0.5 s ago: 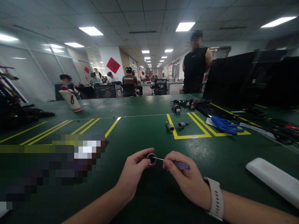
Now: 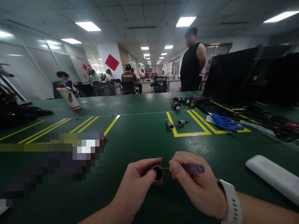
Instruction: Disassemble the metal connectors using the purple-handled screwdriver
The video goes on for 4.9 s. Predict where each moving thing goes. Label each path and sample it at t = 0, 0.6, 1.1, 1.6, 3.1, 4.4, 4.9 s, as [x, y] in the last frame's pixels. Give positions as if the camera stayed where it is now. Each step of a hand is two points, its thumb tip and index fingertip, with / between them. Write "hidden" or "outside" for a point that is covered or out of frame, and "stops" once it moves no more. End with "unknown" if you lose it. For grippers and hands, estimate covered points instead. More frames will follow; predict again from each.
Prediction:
purple-handled screwdriver: [184, 169] [185, 181] [185, 177] [186, 176] [171, 198] [169, 196] [169, 145]
large metal socket connector: [157, 174] [156, 174] [157, 171] [157, 171] [153, 165] [153, 166] [138, 173]
left hand: [160, 172]/[164, 159] [159, 171]/[165, 158] [159, 173]/[163, 157] [157, 172]/[163, 157] [157, 164]/[154, 158] [158, 165]/[156, 159] [139, 173]/[138, 164]
right hand: [171, 164]/[174, 180] [171, 175]/[174, 189] [171, 171]/[173, 186] [172, 171]/[174, 187] [164, 194]/[165, 202] [163, 194]/[165, 202] [164, 141]/[163, 148]

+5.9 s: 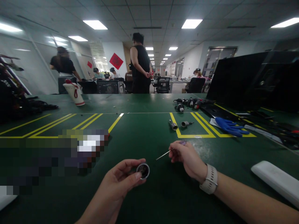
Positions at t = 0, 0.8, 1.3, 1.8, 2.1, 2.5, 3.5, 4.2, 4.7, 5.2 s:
purple-handled screwdriver: [173, 149] [172, 198] [162, 208] [160, 207] [159, 206] [162, 206] [198, 124] [196, 126] [198, 127] [187, 132]
large metal socket connector: [143, 170] [143, 172] [141, 176] [141, 175] [141, 175] [142, 173] [186, 123] [186, 120] [160, 170] hidden
small metal socket connector: [186, 124] [186, 124] [186, 124] [186, 124] [186, 124] [186, 124] hidden hidden [191, 127] hidden
left hand: [145, 171]/[144, 163] [145, 177]/[142, 168] [142, 177]/[140, 173] [143, 178]/[140, 173] [142, 178]/[140, 173] [144, 174]/[142, 169] [187, 131]/[187, 120] [189, 124]/[187, 121] [164, 178]/[166, 170] [161, 191]/[167, 183]
right hand: [171, 143]/[171, 149] [163, 195]/[157, 204] [155, 204]/[150, 215] [155, 204]/[151, 216] [155, 205]/[151, 216] [158, 205]/[152, 217] [192, 122]/[193, 123] [195, 128]/[194, 126] [194, 127]/[193, 124] [184, 134]/[181, 128]

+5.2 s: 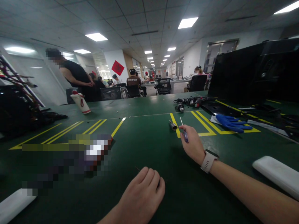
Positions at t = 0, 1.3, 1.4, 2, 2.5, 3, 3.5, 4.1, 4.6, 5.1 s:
purple-handled screwdriver: [184, 132] [177, 154] [177, 154] [177, 153] [175, 151] [171, 159] [173, 161] [171, 158] [171, 159] [170, 153]
left hand: [159, 189]/[165, 182] [155, 179]/[155, 163] [155, 179]/[155, 162] [155, 181]/[156, 164] [150, 166]/[153, 160] [141, 157]/[151, 157] [141, 158]/[152, 159] [143, 161]/[152, 160] [145, 164]/[153, 160] [148, 170]/[149, 157]
right hand: [181, 133]/[178, 128] [168, 151]/[176, 163] [169, 151]/[175, 163] [170, 146]/[174, 158] [167, 149]/[172, 160] [165, 151]/[168, 164] [170, 173]/[170, 172] [165, 166]/[169, 164] [166, 167]/[168, 166] [165, 157]/[167, 156]

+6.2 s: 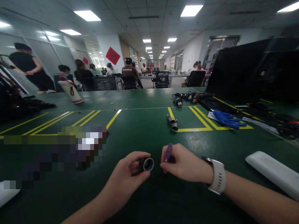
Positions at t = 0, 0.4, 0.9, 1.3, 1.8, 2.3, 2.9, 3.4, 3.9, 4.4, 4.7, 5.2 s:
purple-handled screwdriver: [167, 157] [172, 153] [172, 189] [168, 203] [164, 208] [163, 207] [171, 200] [177, 124] [183, 124] [167, 128] [172, 128] [171, 131]
large metal socket connector: [147, 164] [143, 163] [142, 168] [142, 170] [144, 170] [144, 169] [146, 172] [155, 174] [157, 181] stops
small metal socket connector: [174, 126] [174, 126] [174, 126] [174, 126] [174, 126] [174, 126] [174, 126] [173, 125] [173, 125] [153, 130] [148, 129] [152, 133]
left hand: [152, 173]/[152, 157] [149, 169]/[149, 153] [148, 170]/[150, 158] [146, 171]/[150, 163] [147, 173]/[151, 165] [146, 172]/[151, 164] [148, 174]/[155, 167] [162, 183]/[171, 177] [155, 149]/[157, 137] [155, 132]/[160, 125] [156, 131]/[151, 132] [157, 134]/[154, 136]
right hand: [161, 166]/[162, 167] [164, 155]/[166, 154] [161, 183]/[153, 188] [158, 193]/[151, 197] [155, 198]/[150, 199] [156, 199]/[151, 198] [162, 190]/[154, 196] [169, 128]/[175, 124] [174, 124]/[177, 125] [160, 127]/[160, 129] [166, 126]/[166, 128] [163, 132]/[164, 134]

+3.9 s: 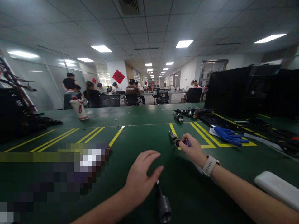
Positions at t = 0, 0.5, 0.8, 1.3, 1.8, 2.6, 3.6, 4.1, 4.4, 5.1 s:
purple-handled screwdriver: [186, 141] [171, 145] [176, 146] [176, 149] [174, 152] stops
small metal socket connector: [177, 142] [158, 147] [153, 146] [156, 151] stops
left hand: [160, 168]/[162, 155] [159, 149]/[164, 142] [160, 148]/[156, 149] [161, 152]/[159, 154] stops
right hand: [178, 141]/[180, 142] [164, 144]/[164, 146] [170, 144]/[170, 145] [168, 150]/[169, 152] stops

